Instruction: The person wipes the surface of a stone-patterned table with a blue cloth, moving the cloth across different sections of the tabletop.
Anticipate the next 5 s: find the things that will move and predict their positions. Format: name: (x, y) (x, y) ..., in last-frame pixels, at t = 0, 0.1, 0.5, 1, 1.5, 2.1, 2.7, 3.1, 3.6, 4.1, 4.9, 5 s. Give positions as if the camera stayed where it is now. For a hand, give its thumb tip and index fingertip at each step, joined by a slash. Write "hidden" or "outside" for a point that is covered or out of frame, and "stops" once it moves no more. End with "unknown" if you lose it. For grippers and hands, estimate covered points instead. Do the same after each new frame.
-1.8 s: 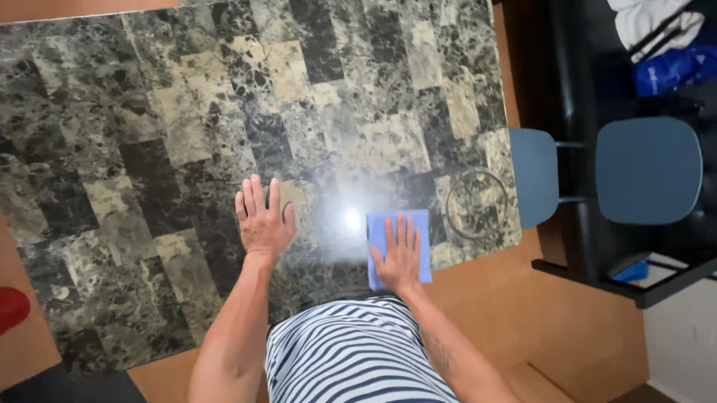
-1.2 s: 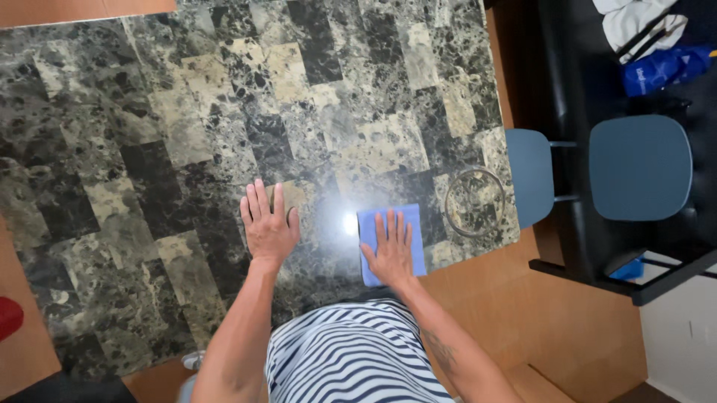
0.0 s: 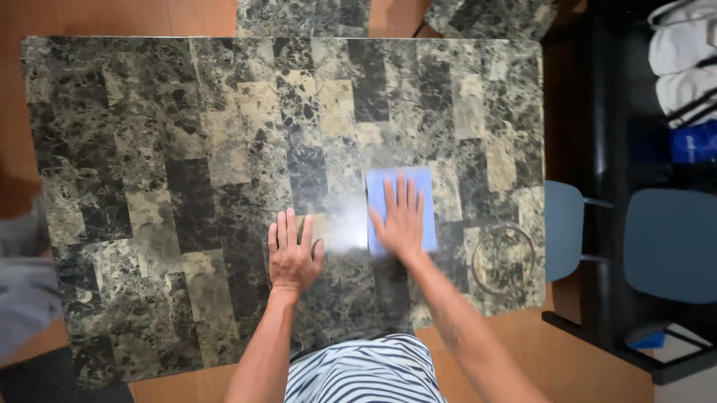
folded blue cloth: (401, 210) (409, 258) (434, 324) (407, 232) (392, 85) (417, 222) (417, 305) (402, 205) (390, 69) (397, 206) (394, 264) (387, 231)
left hand: (321, 240)/(310, 215) (321, 240)/(310, 215) (319, 241)/(308, 218) (313, 251)/(304, 228) (312, 252)/(305, 228) (314, 252)/(306, 229) (312, 254)/(306, 231) (313, 251)/(305, 228) (314, 249)/(307, 226) (313, 252)/(305, 229) (310, 222)/(297, 198) (313, 223)/(298, 198)
right hand: (368, 211)/(386, 181) (377, 257)/(395, 227) (408, 317)/(430, 293) (374, 228)/(394, 200) (360, 80)/(381, 47) (386, 218)/(405, 190) (387, 298)/(408, 271) (369, 199)/(389, 171) (358, 58)/(378, 29) (365, 209)/(381, 177) (367, 263)/(382, 234) (359, 230)/(377, 201)

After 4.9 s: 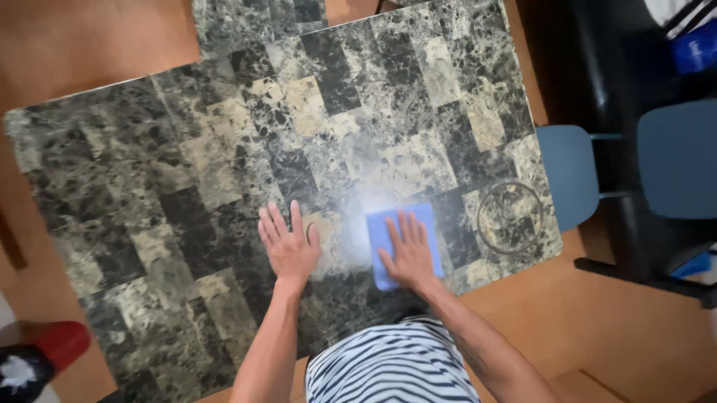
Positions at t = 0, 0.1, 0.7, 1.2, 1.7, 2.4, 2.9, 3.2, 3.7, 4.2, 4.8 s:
folded blue cloth: (404, 245) (390, 215) (340, 47) (421, 260) (428, 288) (341, 62) (378, 179) (417, 295) (393, 285) (332, 156) (329, 127)
left hand: (312, 224)/(294, 203) (315, 224)/(295, 203) (312, 220)/(294, 200) (316, 226)/(297, 204) (319, 240)/(300, 219) (318, 237)/(302, 215) (320, 237)/(302, 216) (318, 247)/(304, 226) (298, 249)/(282, 228) (296, 241)/(275, 219) (300, 238)/(280, 216)
right hand: (378, 251)/(387, 219) (363, 221)/(373, 189) (310, 47)/(318, 15) (395, 266)/(403, 233) (399, 290)/(414, 259) (308, 65)/(322, 29) (349, 191)/(355, 155) (388, 302)/(398, 269) (360, 290)/(371, 258) (299, 163)/(311, 127) (298, 139)/(302, 101)

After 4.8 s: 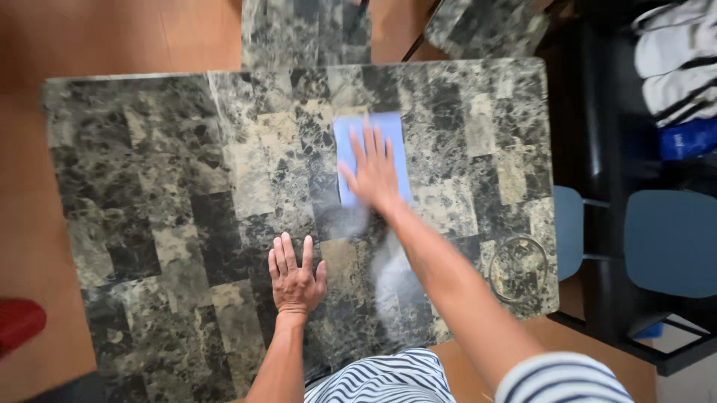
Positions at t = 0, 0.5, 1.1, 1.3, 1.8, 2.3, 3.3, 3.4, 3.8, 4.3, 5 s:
folded blue cloth: (372, 159) (435, 342) (389, 311) (393, 263) (379, 97) (395, 230) (395, 224) (394, 187) (380, 97) (417, 305) (407, 300)
left hand: (323, 262)/(309, 238) (327, 266)/(309, 241) (323, 286)/(310, 258) (321, 283)/(310, 256) (323, 280)/(313, 254) (323, 283)/(311, 256) (319, 283)/(307, 256) stops
right hand: (339, 164)/(351, 130) (408, 338)/(424, 311) (352, 311)/(370, 278) (359, 261)/(377, 230) (343, 90)/(365, 61) (359, 232)/(377, 201) (359, 224)/(378, 193) (358, 189)/(376, 158) (341, 94)/(362, 61) (381, 306)/(401, 275) (370, 306)/(388, 269)

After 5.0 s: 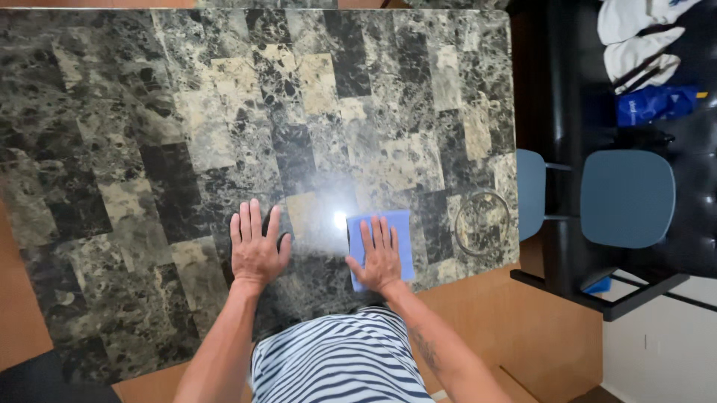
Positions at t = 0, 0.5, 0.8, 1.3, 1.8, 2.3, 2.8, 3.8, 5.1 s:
folded blue cloth: (380, 250) (348, 95) (335, 46) (375, 247) (380, 276) (340, 155) (338, 72) (372, 264) (377, 237)
left hand: (289, 234)/(277, 207) (289, 232)/(279, 205) (290, 231)/(279, 204) (291, 234)/(279, 209) (296, 223)/(285, 200) stops
right hand: (344, 257)/(361, 221) (308, 103)/(327, 65) (290, 41)/(306, 0) (351, 250)/(350, 224) (357, 276)/(361, 252) (311, 161)/(314, 131) (306, 76)/(314, 40) (345, 268)/(352, 240) (349, 246)/(356, 215)

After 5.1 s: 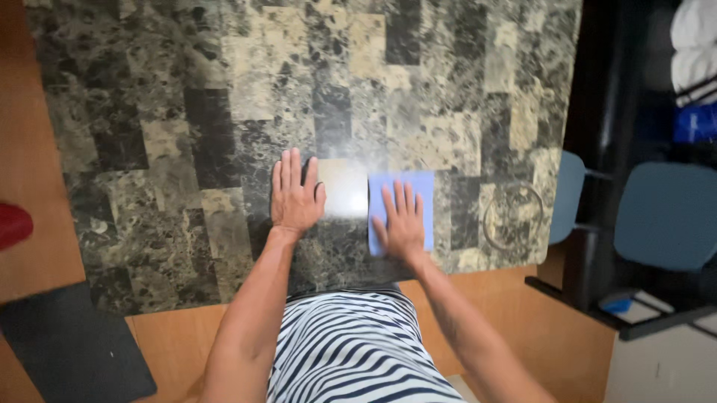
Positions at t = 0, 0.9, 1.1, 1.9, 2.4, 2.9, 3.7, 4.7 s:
folded blue cloth: (401, 213) (386, 153) (382, 67) (371, 187) (369, 266) (385, 155) (375, 51) (360, 270)
left hand: (324, 183)/(316, 159) (328, 186)/(313, 158) (325, 184)/(313, 155) (326, 186)/(316, 158) (329, 188)/(316, 159) (326, 190)/(315, 161) (325, 183)/(315, 155) (306, 228)/(301, 202)
right hand: (371, 218)/(382, 188) (352, 154)/(366, 123) (348, 67)/(364, 30) (334, 190)/(349, 158) (337, 264)/(353, 237) (351, 152)/(370, 122) (339, 54)/(354, 13) (329, 265)/(348, 238)

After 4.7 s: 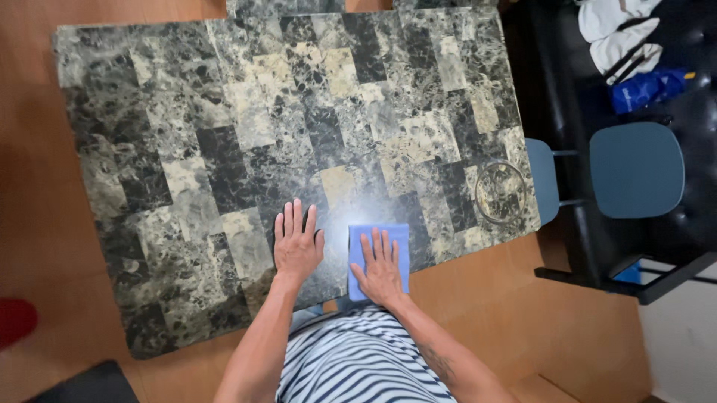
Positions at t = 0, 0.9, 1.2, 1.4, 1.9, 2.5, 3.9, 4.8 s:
folded blue cloth: (379, 262) (336, 30) (350, 98) (370, 191) (388, 272) (361, 169) (392, 266) (318, 32)
left hand: (323, 230)/(314, 206) (303, 168)/(288, 145) (305, 167)/(289, 145) (303, 171)/(286, 148) (314, 222)/(307, 199) (309, 178)/(293, 152) stops
right hand: (350, 264)/(361, 234) (305, 28)/outside (321, 107)/(328, 75) (339, 200)/(348, 168) (359, 269)/(375, 243) (329, 175)/(340, 144) (364, 265)/(377, 237) (286, 34)/(292, 3)

